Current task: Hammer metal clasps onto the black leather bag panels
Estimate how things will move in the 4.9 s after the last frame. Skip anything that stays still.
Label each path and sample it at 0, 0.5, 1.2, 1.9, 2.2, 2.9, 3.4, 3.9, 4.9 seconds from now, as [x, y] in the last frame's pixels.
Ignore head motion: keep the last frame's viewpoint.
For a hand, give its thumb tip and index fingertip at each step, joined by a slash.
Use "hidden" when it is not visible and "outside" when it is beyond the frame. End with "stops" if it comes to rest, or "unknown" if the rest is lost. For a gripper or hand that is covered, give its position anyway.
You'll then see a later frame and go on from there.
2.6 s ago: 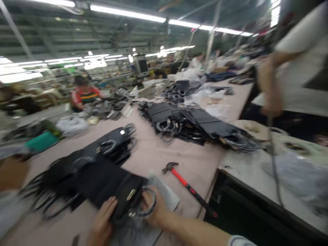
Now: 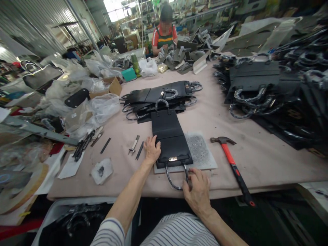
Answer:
silver pronged metal punch: [134, 144] [134, 144] [134, 144] [134, 144] [136, 144] [136, 143] [151, 157] stops
left hand: [158, 143]/[156, 136] [161, 142]/[157, 135] [152, 152]/[154, 146] [127, 149]/[127, 149] [135, 147]/[132, 147] [142, 147]/[142, 145] [157, 158]/[156, 157] stops
right hand: [187, 181]/[188, 180] [190, 176]/[190, 177] [189, 176]/[191, 176] [179, 160]/[179, 152] stops

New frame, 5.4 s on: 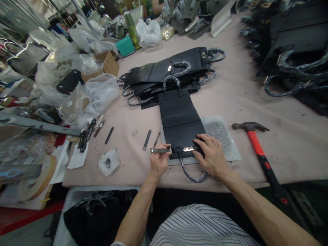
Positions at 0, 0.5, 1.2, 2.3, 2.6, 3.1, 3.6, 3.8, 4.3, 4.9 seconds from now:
red and black claw hammer: [261, 155] [261, 155] [261, 155] [267, 160] [245, 154] [215, 168] [228, 155] [255, 149] [250, 152] [250, 152]
silver pronged metal punch: [160, 150] [164, 149] [166, 148] [173, 147] [173, 148] [177, 150] [173, 148] [173, 148] [172, 149] [161, 151]
left hand: [169, 151]/[168, 152] [172, 152]/[171, 149] [172, 151]/[173, 149] [175, 152]/[177, 149] [174, 153]/[177, 149] [175, 153]/[177, 152] [174, 153]/[177, 150] [174, 152]/[177, 148] [175, 152]/[176, 150] [172, 152]/[171, 150]
right hand: [195, 150]/[194, 141] [195, 150]/[194, 141] [196, 151]/[194, 141] [255, 148]/[257, 156] [239, 165]/[243, 170] [222, 174]/[232, 181] [225, 164]/[234, 170] [248, 144]/[248, 155] [202, 150]/[199, 143] [204, 150]/[199, 143]

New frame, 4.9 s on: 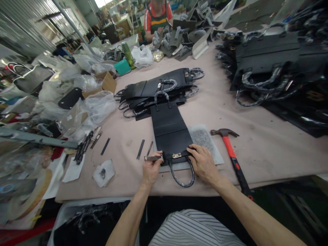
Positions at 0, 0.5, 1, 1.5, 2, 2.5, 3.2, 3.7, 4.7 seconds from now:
silver pronged metal punch: [153, 158] [151, 154] [176, 149] [178, 152] [179, 152] [180, 151] [183, 153] [184, 155] [187, 152]
left hand: [162, 158]/[162, 157] [162, 154]/[160, 153] [185, 152]/[183, 149] [187, 154]/[185, 151] [187, 153]/[186, 151] [189, 153]/[188, 150] [191, 154]/[191, 152] [192, 154]/[192, 152] [193, 153]/[194, 152]
right hand: [191, 156]/[187, 150] [194, 157]/[189, 149] [201, 160]/[195, 158] [204, 163]/[192, 158] [202, 162]/[190, 156] [203, 163]/[191, 157] [202, 163]/[192, 156] [204, 163]/[193, 157] [223, 156]/[218, 149]

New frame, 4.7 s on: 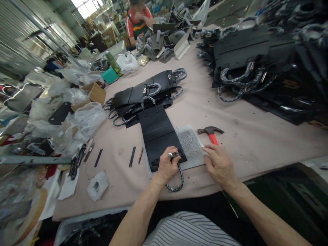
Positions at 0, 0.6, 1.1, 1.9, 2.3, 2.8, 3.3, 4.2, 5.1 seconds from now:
red and black claw hammer: [218, 150] [227, 158] [208, 165] [210, 166] [222, 151] [221, 151] stops
silver pronged metal punch: [173, 156] [176, 151] [177, 157] [176, 155] [177, 152] [172, 151] [167, 149] [115, 166] [115, 166]
right hand: [206, 156]/[201, 149] [216, 154]/[218, 156] [202, 172]/[215, 178] [209, 172]/[223, 180] [213, 158]/[222, 163] unknown

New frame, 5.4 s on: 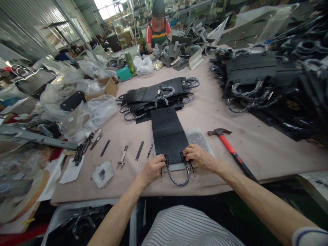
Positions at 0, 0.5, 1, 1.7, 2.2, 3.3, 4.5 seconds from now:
flat dark metal chisel: [139, 150] [139, 150] [139, 150] [140, 149] [147, 145] [167, 151] [174, 152]
left hand: [159, 164]/[167, 167] [162, 165]/[170, 164] [160, 165]/[169, 161] [141, 154]/[140, 152] [151, 147]/[148, 147] [170, 154]/[170, 153] [174, 156]/[176, 155]
right hand: [191, 157]/[187, 163] [192, 159]/[183, 157] [192, 160]/[183, 157] [193, 159]/[183, 157] [193, 159]/[183, 157] [192, 158]/[183, 155] [224, 153]/[228, 150]

